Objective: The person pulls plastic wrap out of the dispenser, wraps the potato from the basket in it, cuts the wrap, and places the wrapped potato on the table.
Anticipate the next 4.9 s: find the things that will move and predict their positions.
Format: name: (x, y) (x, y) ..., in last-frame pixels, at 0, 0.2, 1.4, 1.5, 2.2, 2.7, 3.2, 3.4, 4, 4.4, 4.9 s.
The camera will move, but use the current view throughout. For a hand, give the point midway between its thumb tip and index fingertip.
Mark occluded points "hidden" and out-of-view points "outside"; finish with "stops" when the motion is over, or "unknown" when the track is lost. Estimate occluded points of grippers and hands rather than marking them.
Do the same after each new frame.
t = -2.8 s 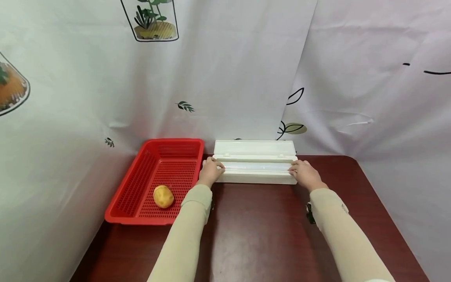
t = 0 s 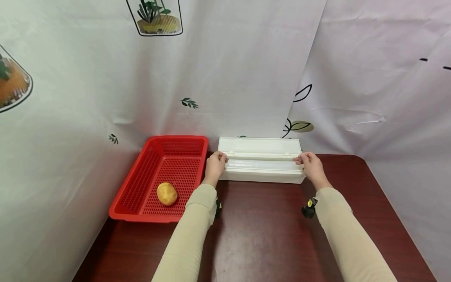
clear plastic wrap sheet: (261, 164) (261, 163) (263, 159) (263, 158) (263, 156) (262, 154) (262, 153) (262, 152) (263, 152) stops
left hand: (222, 157) (223, 155) (221, 149) (221, 149) (220, 147) (219, 146) (219, 143) (219, 142) (218, 139) (217, 138) (216, 135)
right hand: (300, 156) (300, 155) (303, 149) (303, 149) (305, 146) (307, 145) (309, 142) (311, 142) (314, 139) (316, 137) (317, 135)

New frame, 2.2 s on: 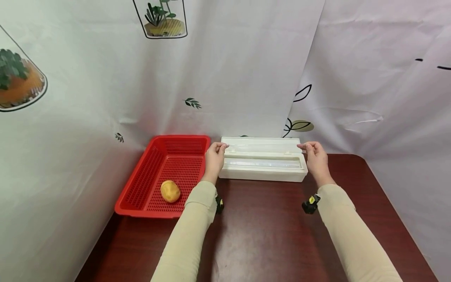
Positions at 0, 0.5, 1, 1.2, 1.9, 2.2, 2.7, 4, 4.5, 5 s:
clear plastic wrap sheet: (264, 154) (263, 153) (263, 151) (263, 150) (264, 149) (265, 148) (265, 147) (265, 144) (266, 141) (267, 139)
left hand: (222, 145) (222, 145) (221, 141) (221, 140) (220, 138) (220, 136) (218, 134) (216, 127) (215, 124) (213, 120)
right hand: (305, 145) (307, 144) (309, 141) (310, 140) (313, 137) (314, 135) (316, 133) (324, 124) (327, 121) (332, 118)

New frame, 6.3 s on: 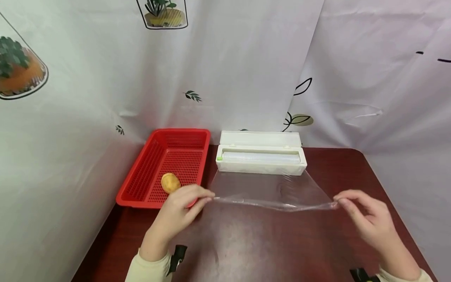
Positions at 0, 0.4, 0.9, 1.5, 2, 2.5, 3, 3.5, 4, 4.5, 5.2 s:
yellow potato: (171, 183) (171, 183) (171, 183) (171, 183) (171, 183) (174, 179) (176, 176) (193, 159) (238, 176) (255, 180) (260, 192)
clear plastic wrap sheet: (268, 186) (263, 207) stops
left hand: (210, 202) (220, 242) (222, 248) (217, 245) unknown
right hand: (338, 200) (306, 235) (293, 247) (298, 255) (304, 241) (312, 241) (311, 241) (306, 239) (301, 236) stops

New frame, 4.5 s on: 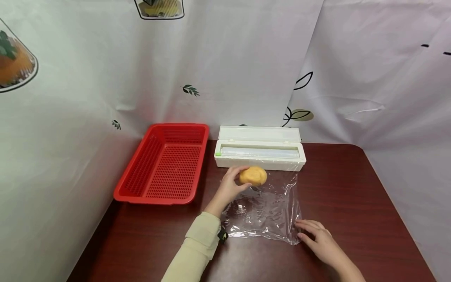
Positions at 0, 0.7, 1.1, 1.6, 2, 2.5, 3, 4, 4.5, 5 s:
yellow potato: (253, 176) (258, 189) (257, 191) (259, 193) stops
green slide cutter: (218, 154) (218, 154) (218, 154) (218, 154) (218, 154) (218, 154) (218, 154) (219, 156) (220, 156) (239, 156)
left hand: (248, 177) (254, 190) (254, 191) (254, 194) (255, 194) (215, 160) (215, 158) stops
right hand: (296, 232) (297, 234) (297, 234) (297, 234) (296, 233) (265, 172) (221, 154) (221, 156) (218, 156) (237, 156)

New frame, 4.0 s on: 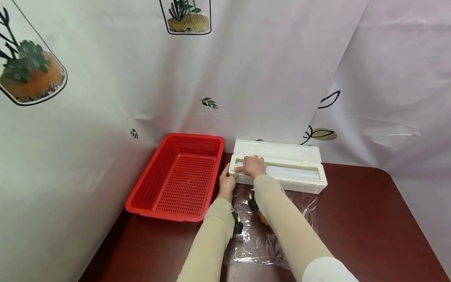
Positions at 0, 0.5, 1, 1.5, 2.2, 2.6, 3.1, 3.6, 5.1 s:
clear plastic wrap sheet: (259, 231) (259, 231) (259, 231) (259, 231) (259, 231) (259, 231) (259, 231) (259, 231) (291, 220)
green slide cutter: (235, 171) (235, 170) (255, 171) (303, 176) (322, 178) stops
left hand: (230, 169) (230, 170) (230, 169) (230, 168) (231, 168) (230, 168) (230, 166) (239, 167) (231, 230)
right hand: (237, 170) (233, 171) (253, 172) (300, 177) (323, 178) (330, 182) (322, 185) (328, 189) (322, 242)

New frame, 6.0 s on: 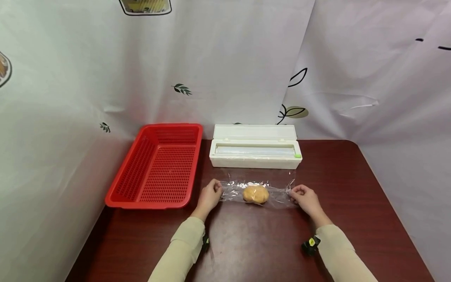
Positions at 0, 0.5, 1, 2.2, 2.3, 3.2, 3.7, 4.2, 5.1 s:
clear plastic wrap sheet: (256, 190) (256, 189) (256, 190) (256, 187) (256, 187) (257, 191) (256, 198) (256, 202) (256, 202)
left hand: (218, 190) (220, 196) (222, 196) (217, 159) (218, 160) (215, 173) (214, 187) (219, 199) (224, 203)
right hand: (290, 194) (287, 198) (286, 200) (290, 163) (290, 163) (298, 179) (294, 198) (286, 211) (284, 211)

